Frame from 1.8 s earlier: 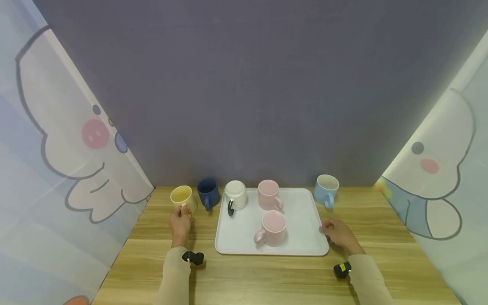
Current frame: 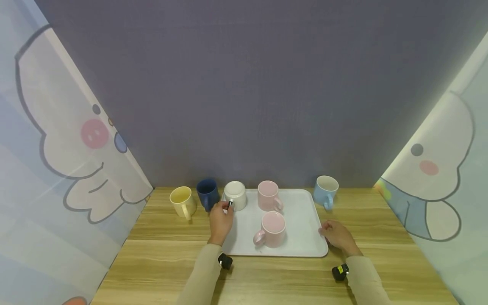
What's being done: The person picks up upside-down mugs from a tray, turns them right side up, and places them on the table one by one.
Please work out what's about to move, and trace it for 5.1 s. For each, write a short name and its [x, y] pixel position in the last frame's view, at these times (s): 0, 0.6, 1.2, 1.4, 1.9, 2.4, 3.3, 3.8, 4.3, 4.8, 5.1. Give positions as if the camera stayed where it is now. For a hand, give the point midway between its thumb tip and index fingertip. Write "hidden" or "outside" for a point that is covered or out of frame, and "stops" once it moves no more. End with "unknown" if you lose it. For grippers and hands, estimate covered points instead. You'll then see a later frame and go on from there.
white mug with black handle: [236, 196] [235, 196] [235, 195] [235, 196] [235, 197] [235, 195] [235, 186] [235, 185] [237, 183] [242, 182] [244, 182]
left hand: [229, 208] [232, 209] [232, 209] [231, 210] [230, 210] [230, 208] [231, 199] [231, 197] stops

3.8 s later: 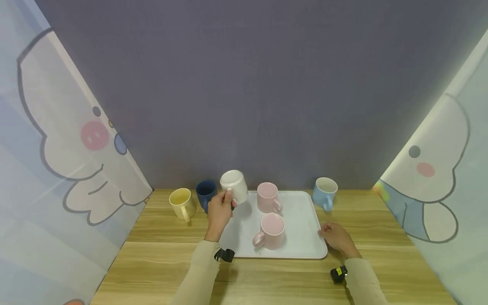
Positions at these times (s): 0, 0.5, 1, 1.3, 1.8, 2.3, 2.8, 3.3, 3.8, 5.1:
white mug with black handle: [234, 186] [236, 184] [242, 184] [243, 184] [244, 184] [244, 182] [249, 182] [256, 184] [261, 185] [277, 185]
left hand: [231, 198] [231, 197] [235, 198] [234, 197] [235, 198] [236, 197] [240, 197] [247, 199] [254, 201] [230, 216]
right hand: [324, 238] [324, 238] [324, 238] [324, 238] [324, 238] [324, 236] [308, 222] [274, 206] [273, 204] [283, 204]

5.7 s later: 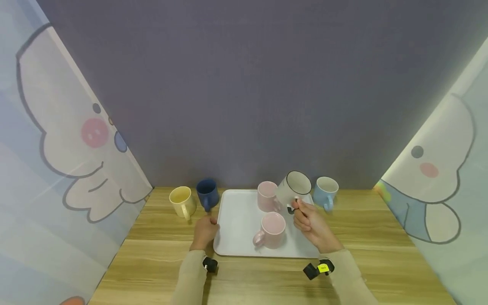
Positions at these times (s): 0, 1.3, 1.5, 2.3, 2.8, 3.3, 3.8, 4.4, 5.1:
white mug with black handle: [294, 189] [350, 202] [353, 204] stops
right hand: [299, 206] [353, 217] [355, 218] [352, 220] [351, 218] [356, 220] [338, 212] [294, 209] [279, 208]

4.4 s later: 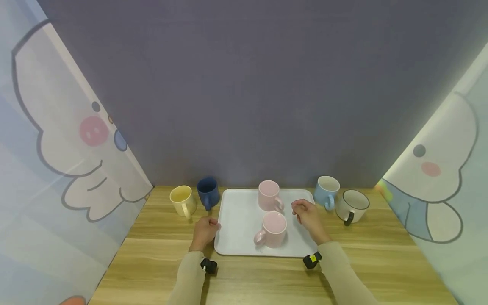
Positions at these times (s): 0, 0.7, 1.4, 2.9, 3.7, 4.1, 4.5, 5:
tall pink mug: [268, 196] [269, 196] [272, 198] [273, 187] [273, 185] [273, 185] [276, 183] [279, 181]
right hand: [295, 209] [280, 207] [282, 209] [286, 198] [286, 196] [287, 196] [292, 196] [293, 196]

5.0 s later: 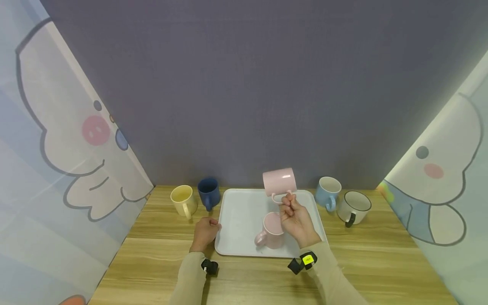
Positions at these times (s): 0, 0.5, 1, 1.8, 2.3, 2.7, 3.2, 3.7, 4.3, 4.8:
tall pink mug: [280, 182] [280, 182] [277, 182] [267, 185] [266, 183] [238, 183] [216, 196] [206, 208] [201, 217] [201, 218]
left hand: [216, 230] [216, 228] [249, 209] [262, 205] [260, 204] [235, 207] [212, 217] [201, 227] [197, 235] [196, 236]
right hand: [295, 197] [295, 198] [291, 198] [282, 202] [278, 206] [314, 219] [325, 233] stops

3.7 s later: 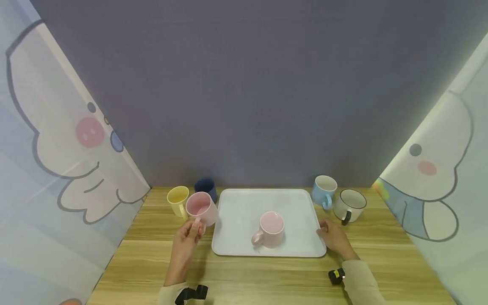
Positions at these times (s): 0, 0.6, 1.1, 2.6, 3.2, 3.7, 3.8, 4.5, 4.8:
tall pink mug: [202, 208] [198, 218] stops
short pink mug: [271, 229] [271, 229] [271, 229] [271, 229] [271, 229] [272, 228] [272, 229] [271, 222] [269, 213]
left hand: [198, 228] [194, 235] [193, 237] [250, 237] [261, 241] [261, 243] [261, 243] [261, 236] [260, 225]

